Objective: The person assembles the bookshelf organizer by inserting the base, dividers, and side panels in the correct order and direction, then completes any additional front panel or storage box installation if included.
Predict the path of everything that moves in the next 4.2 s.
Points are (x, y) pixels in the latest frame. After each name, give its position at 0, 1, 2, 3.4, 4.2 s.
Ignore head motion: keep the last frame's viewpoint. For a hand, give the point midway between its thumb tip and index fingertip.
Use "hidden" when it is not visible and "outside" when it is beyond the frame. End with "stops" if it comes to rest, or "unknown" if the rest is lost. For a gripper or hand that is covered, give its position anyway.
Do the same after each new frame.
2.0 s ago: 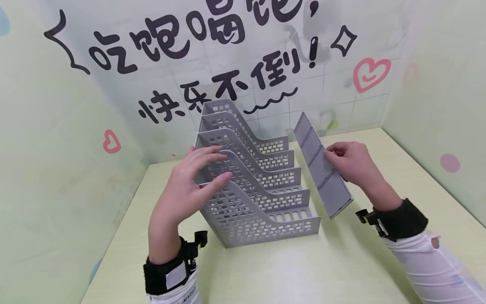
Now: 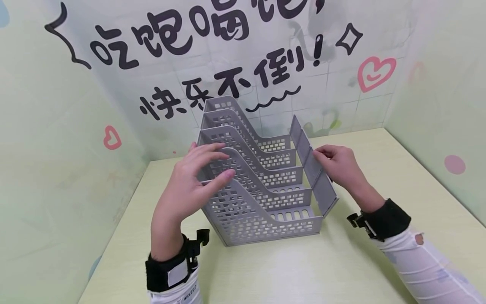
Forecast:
gray flat front panel: (314, 165) (311, 164) (307, 167) (306, 172) (306, 178)
right hand: (306, 153) (303, 151) (298, 157) (296, 158) (295, 166)

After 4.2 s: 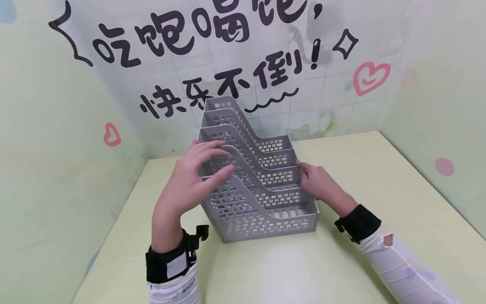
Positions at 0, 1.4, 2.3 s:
gray perforated file organizer: (250, 180) (264, 172) (268, 151)
gray flat front panel: (302, 177) (290, 226) (278, 205)
left hand: (224, 163) (186, 141) (260, 194)
right hand: (292, 165) (287, 218) (273, 197)

